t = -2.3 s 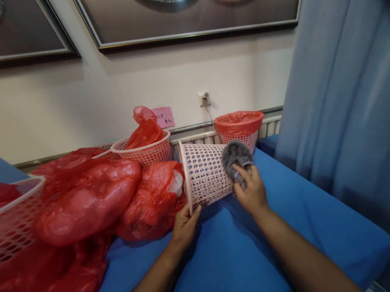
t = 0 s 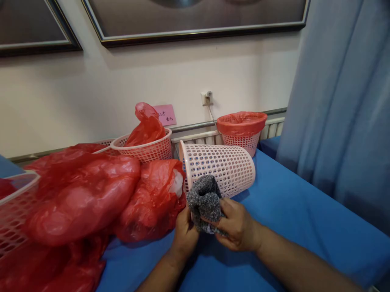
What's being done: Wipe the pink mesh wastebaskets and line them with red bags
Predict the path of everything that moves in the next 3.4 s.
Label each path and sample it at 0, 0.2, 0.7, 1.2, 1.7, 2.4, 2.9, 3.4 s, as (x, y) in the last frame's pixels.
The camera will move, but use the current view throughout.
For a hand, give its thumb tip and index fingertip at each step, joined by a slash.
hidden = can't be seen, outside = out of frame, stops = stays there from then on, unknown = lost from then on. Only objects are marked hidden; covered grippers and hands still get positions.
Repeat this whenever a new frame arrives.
gray cleaning cloth: (205, 203) (243, 167) (226, 174) (213, 201) (256, 168) (232, 172) (252, 167) (219, 184)
left hand: (209, 214)/(209, 208) (205, 211)/(209, 206) (209, 216)/(214, 212) (212, 217)/(214, 215) (209, 213)/(213, 209) (213, 215)/(216, 210) (211, 213)/(213, 204) (211, 214)/(216, 212)
right hand: (217, 229)/(201, 216) (241, 184)/(238, 171) (233, 196)/(227, 181) (219, 230)/(205, 214) (250, 172)/(252, 162) (232, 197)/(228, 179) (247, 176)/(248, 166) (228, 207)/(221, 190)

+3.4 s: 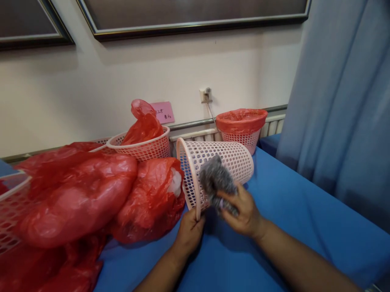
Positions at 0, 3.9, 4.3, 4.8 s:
gray cleaning cloth: (218, 183) (215, 196) (255, 168) (234, 173)
left hand: (209, 214)/(215, 211) (216, 222)/(215, 210) (210, 217)/(213, 207) (205, 220)/(216, 206)
right hand: (227, 206)/(220, 190) (221, 228)/(207, 212) (249, 172)/(250, 162) (231, 200)/(227, 180)

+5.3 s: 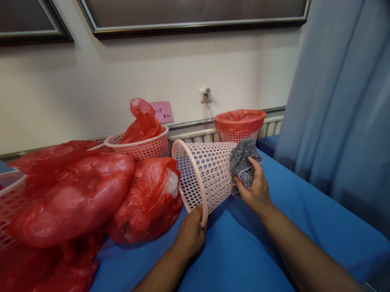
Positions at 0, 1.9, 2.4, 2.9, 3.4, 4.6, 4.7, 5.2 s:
gray cleaning cloth: (244, 163) (254, 167) (226, 182) (213, 198) (216, 199) (254, 170) (239, 169) (238, 176)
right hand: (235, 179)/(247, 160) (253, 166)/(258, 156) (235, 193)/(228, 177) (221, 220)/(209, 206) (223, 219)/(213, 197) (252, 169)/(255, 158) (239, 184)/(239, 167) (240, 185)/(237, 170)

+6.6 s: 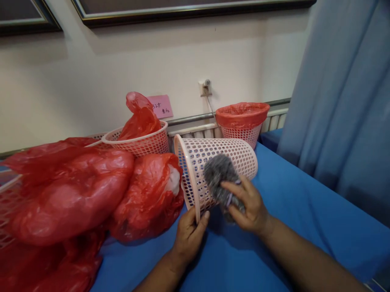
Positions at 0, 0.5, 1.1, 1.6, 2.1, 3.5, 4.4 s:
gray cleaning cloth: (224, 184) (227, 178) (250, 168) (235, 174) (221, 189) (219, 189) (214, 198)
left hand: (209, 215)/(213, 205) (216, 219)/(220, 209) (213, 215)/(221, 205) (206, 214)/(210, 203) (216, 221)/(220, 208) (213, 215)/(217, 205) (214, 218)/(216, 210)
right hand: (232, 201)/(224, 182) (231, 200)/(225, 179) (247, 173)/(248, 157) (237, 189)/(232, 171) (227, 214)/(216, 191) (227, 210)/(215, 191) (221, 231)/(205, 210)

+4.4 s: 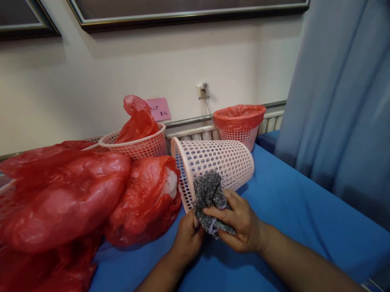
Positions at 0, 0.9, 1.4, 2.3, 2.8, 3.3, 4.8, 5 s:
gray cleaning cloth: (211, 202) (211, 209) (254, 171) (250, 169) (249, 170) (217, 200) (239, 170) (213, 206)
right hand: (218, 235)/(202, 214) (221, 235)/(202, 218) (251, 166)/(252, 157) (247, 171)/(247, 157) (247, 172)/(247, 159) (229, 224)/(210, 212) (239, 185)/(234, 168) (222, 236)/(204, 219)

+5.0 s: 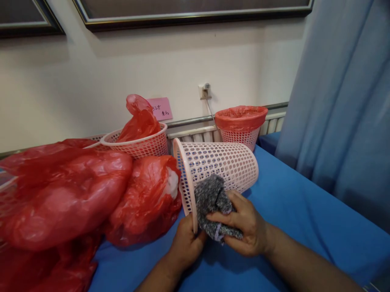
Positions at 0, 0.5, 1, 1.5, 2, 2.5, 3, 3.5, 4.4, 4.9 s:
gray cleaning cloth: (214, 206) (258, 170) (248, 170) (244, 170) (211, 204) (230, 178) (243, 174) (219, 199) (256, 169) (254, 173)
left hand: (213, 227)/(215, 220) (213, 226)/(218, 210) (211, 220)/(221, 208) (210, 218)/(220, 206) (211, 224)/(211, 205) unknown
right hand: (224, 236)/(206, 219) (255, 166)/(256, 157) (247, 178)/(242, 163) (246, 180)/(239, 167) (229, 227)/(208, 218) (237, 198)/(229, 180) (247, 181)/(241, 169) (226, 221)/(213, 204) (253, 173)/(248, 161) (252, 174)/(247, 162)

